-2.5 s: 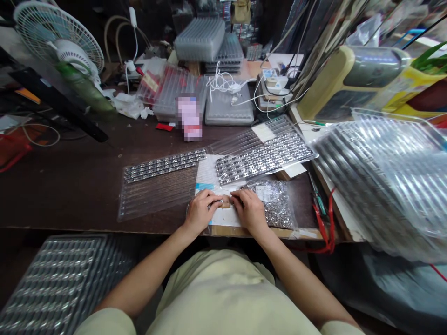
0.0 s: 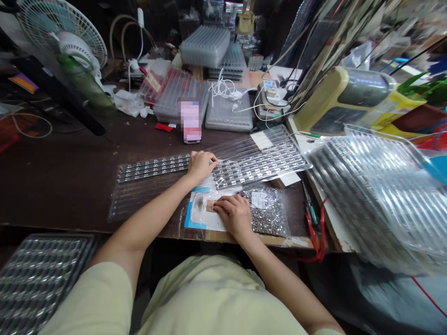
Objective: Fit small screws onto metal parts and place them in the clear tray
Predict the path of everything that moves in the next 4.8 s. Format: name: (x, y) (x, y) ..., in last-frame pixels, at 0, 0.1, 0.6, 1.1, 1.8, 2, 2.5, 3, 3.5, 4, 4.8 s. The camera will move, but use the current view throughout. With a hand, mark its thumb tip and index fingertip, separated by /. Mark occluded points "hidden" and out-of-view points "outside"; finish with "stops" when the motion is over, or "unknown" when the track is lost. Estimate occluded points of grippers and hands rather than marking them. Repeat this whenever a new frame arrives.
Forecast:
small silver metal part: (217, 163) (212, 163) (212, 202) (216, 205) (212, 201) (222, 203) (226, 206) (200, 163) hidden hidden hidden
small silver metal part: hidden hidden hidden hidden hidden hidden hidden hidden (217, 165) (210, 200) (215, 205)
left hand: (218, 162)/(217, 163) (214, 164)/(214, 163) (211, 203)/(213, 199) (216, 206)/(218, 204) (212, 200)/(213, 197) (222, 204)/(223, 201) (225, 206)/(226, 204) (206, 164)/(205, 163) (218, 162)/(217, 163) (209, 200)/(212, 197) (217, 205)/(219, 202)
right hand: (215, 205)/(215, 204) (214, 206)/(213, 204) (229, 208)/(230, 208) (235, 203)/(232, 204) (221, 206)/(221, 200) (227, 207)/(229, 208) (232, 206)/(228, 204) (216, 205)/(219, 206) (220, 206)/(219, 199) (230, 205)/(230, 208) (226, 203)/(225, 203)

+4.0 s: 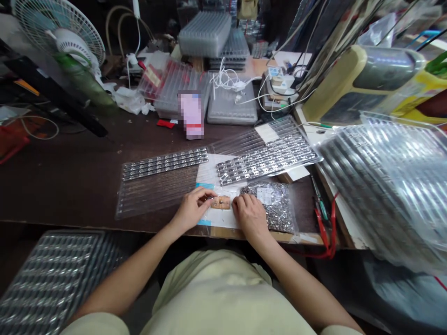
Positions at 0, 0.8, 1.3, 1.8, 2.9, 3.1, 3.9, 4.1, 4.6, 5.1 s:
small silver metal part: (214, 197) (220, 202) (216, 198) (229, 201) (202, 165) (199, 166) (186, 169) stops
small silver metal part: hidden hidden hidden hidden hidden (219, 165) (220, 201) (221, 201) (216, 197) (225, 199)
left hand: (213, 197)/(216, 194) (221, 202)/(223, 199) (217, 197)/(218, 194) (229, 203)/(231, 200) (207, 164)/(208, 164) (221, 161)/(219, 163) (221, 202)/(222, 199) (222, 203)/(223, 199) (217, 198)/(218, 195) (224, 200)/(225, 197)
right hand: (234, 201)/(235, 204) (231, 200)/(230, 199) (228, 203)/(227, 197) (238, 201)/(236, 201) (220, 202)/(219, 199) (230, 205)/(231, 196) (238, 199)/(233, 197) (238, 200)/(233, 200) (221, 200)/(224, 201) (232, 202)/(232, 201)

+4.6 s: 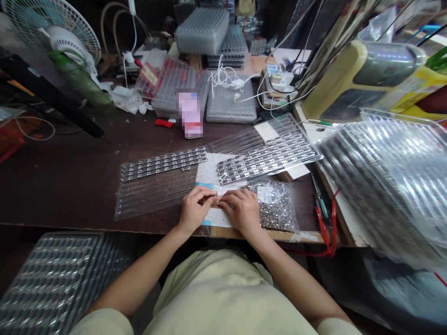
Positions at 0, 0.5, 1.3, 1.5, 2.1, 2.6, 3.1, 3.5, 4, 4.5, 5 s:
small silver metal part: (216, 197) (225, 199) (230, 201) (217, 182) (207, 164) (178, 171) stops
small silver metal part: hidden hidden hidden hidden hidden (212, 180) (220, 201) (220, 202) (216, 197) (228, 200) (229, 202)
left hand: (216, 197)/(218, 195) (224, 200)/(225, 196) (229, 202)/(231, 201) (218, 182)/(219, 180) (212, 162)/(212, 163) (210, 181)/(216, 177) (221, 203)/(223, 198) (221, 202)/(224, 198) (215, 197)/(217, 195) (229, 202)/(231, 200) (228, 202)/(231, 201)
right hand: (221, 200)/(223, 200) (232, 202)/(232, 201) (240, 199)/(234, 196) (237, 199)/(230, 196) (220, 202)/(218, 198) (234, 205)/(235, 204) (241, 199)/(235, 195) (233, 199)/(231, 199) (225, 202)/(223, 196) (237, 199)/(235, 200) (238, 199)/(232, 196)

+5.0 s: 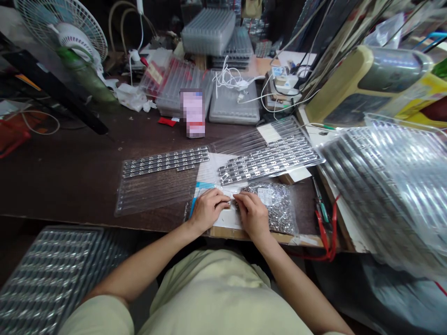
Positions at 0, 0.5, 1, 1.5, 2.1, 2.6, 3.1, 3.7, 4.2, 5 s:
small silver metal part: (230, 202) (191, 166) (172, 170) (172, 170) (172, 170) (172, 170) (172, 170) (172, 170) hidden hidden
small silver metal part: hidden hidden (221, 169) (215, 198) (220, 203) (213, 196) (225, 197) (230, 201) (194, 166) (167, 171)
left hand: (229, 202)/(231, 201) (197, 164)/(197, 163) (223, 167)/(221, 167) (216, 201)/(219, 197) (221, 202)/(224, 199) (213, 194)/(215, 192) (225, 198)/(226, 195) (229, 204)/(231, 202) (202, 163)/(201, 163) (213, 172)/(216, 169)
right hand: (238, 200)/(233, 197) (219, 201)/(219, 200) (235, 207)/(233, 202) (234, 200)/(233, 201) (238, 200)/(233, 196) (220, 201)/(219, 197) (234, 200)/(233, 202) (239, 200)/(233, 196) (220, 201)/(221, 201) (233, 201)/(233, 202)

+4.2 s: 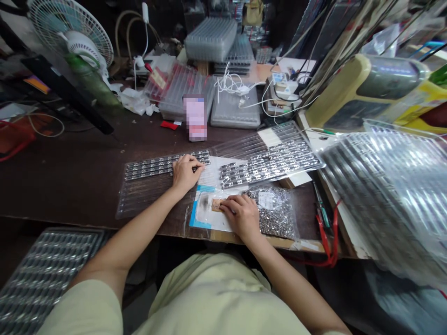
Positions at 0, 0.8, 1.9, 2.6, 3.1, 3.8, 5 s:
small silver metal part: (196, 168) (168, 174) (168, 174) (168, 174) (168, 174) hidden hidden
small silver metal part: hidden (213, 173) (220, 200) (226, 201) (231, 203) (198, 169) (161, 175)
left hand: (203, 166)/(202, 166) (214, 175)/(217, 173) (220, 202)/(222, 199) (226, 201)/(228, 198) (230, 205)/(232, 204) (205, 166)/(206, 164) (221, 205)/(224, 202)
right hand: (221, 204)/(222, 204) (233, 204)/(233, 205) (225, 203)/(227, 203) (233, 205)/(231, 204) (239, 203)/(233, 198) (220, 204)/(220, 203) (233, 203)/(230, 200)

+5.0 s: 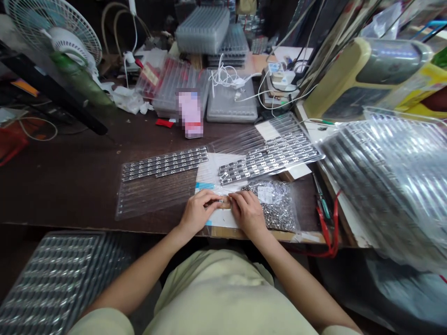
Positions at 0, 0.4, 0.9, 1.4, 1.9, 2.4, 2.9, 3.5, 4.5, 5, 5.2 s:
small silver metal part: (219, 200) (220, 202) (215, 196) (227, 200) (230, 201) (198, 165) (152, 176) stops
small silver metal part: hidden hidden hidden hidden hidden hidden (222, 169) (218, 198) (216, 197) (226, 197) (230, 199)
left hand: (220, 202)/(223, 199) (221, 202)/(224, 199) (215, 195)/(217, 193) (228, 202)/(231, 199) (229, 204)/(232, 201) (203, 162)/(204, 162) (225, 165)/(223, 166) (218, 201)/(219, 197) (215, 196)/(217, 194) (225, 199)/(227, 196) (230, 202)/(232, 199)
right hand: (233, 199)/(229, 196) (232, 199)/(228, 198) (225, 201)/(222, 194) (233, 202)/(233, 201) (236, 201)/(234, 201) (222, 203)/(223, 202) (222, 202)/(220, 197) (234, 203)/(235, 203) (219, 201)/(221, 201) (233, 203)/(233, 203) (238, 202)/(235, 201)

